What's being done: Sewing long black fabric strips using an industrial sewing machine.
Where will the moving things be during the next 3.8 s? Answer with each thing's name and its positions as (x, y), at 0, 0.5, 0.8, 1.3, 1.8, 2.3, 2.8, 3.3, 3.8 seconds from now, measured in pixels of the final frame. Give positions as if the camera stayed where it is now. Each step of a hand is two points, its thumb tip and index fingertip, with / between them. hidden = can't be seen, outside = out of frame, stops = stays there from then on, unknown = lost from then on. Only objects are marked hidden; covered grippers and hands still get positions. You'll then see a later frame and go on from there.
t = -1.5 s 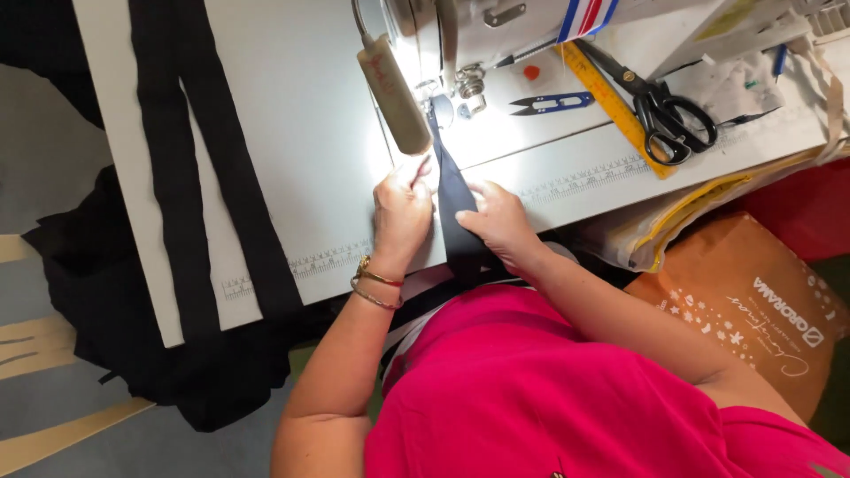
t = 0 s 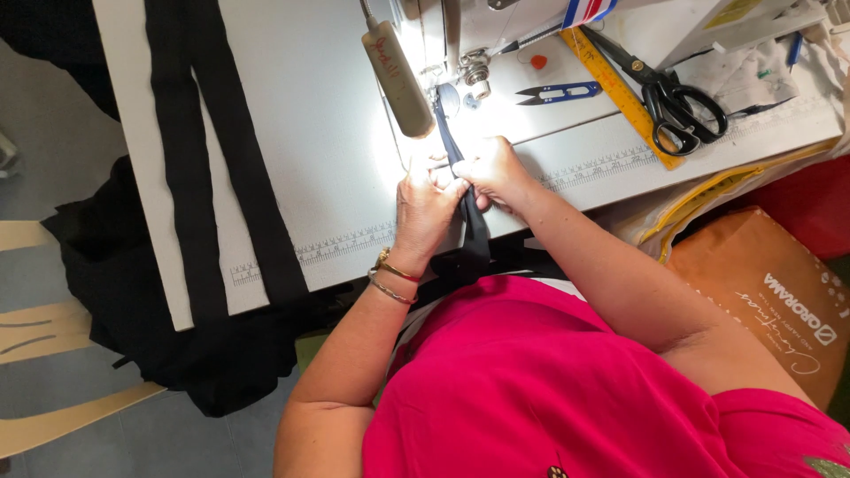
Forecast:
long black fabric strip: (469, 210) (466, 215) (461, 219) (467, 238) (467, 234) (463, 232) (459, 196) (453, 186) (471, 198)
left hand: (471, 182)/(443, 168) (449, 129)/(432, 127) (453, 172)/(455, 168) (445, 186)/(459, 180) (445, 185)/(456, 181) (441, 167)/(451, 160) (421, 142)/(428, 115) (436, 150)/(426, 138) (462, 157)/(434, 133)
right hand: (459, 170)/(462, 178) (462, 180)/(466, 188) (460, 172)/(470, 166) (462, 187)/(470, 192) (457, 187)/(473, 200) (455, 182)/(476, 197) (444, 143)/(442, 117) (450, 184)/(456, 155) (481, 199)/(471, 169)

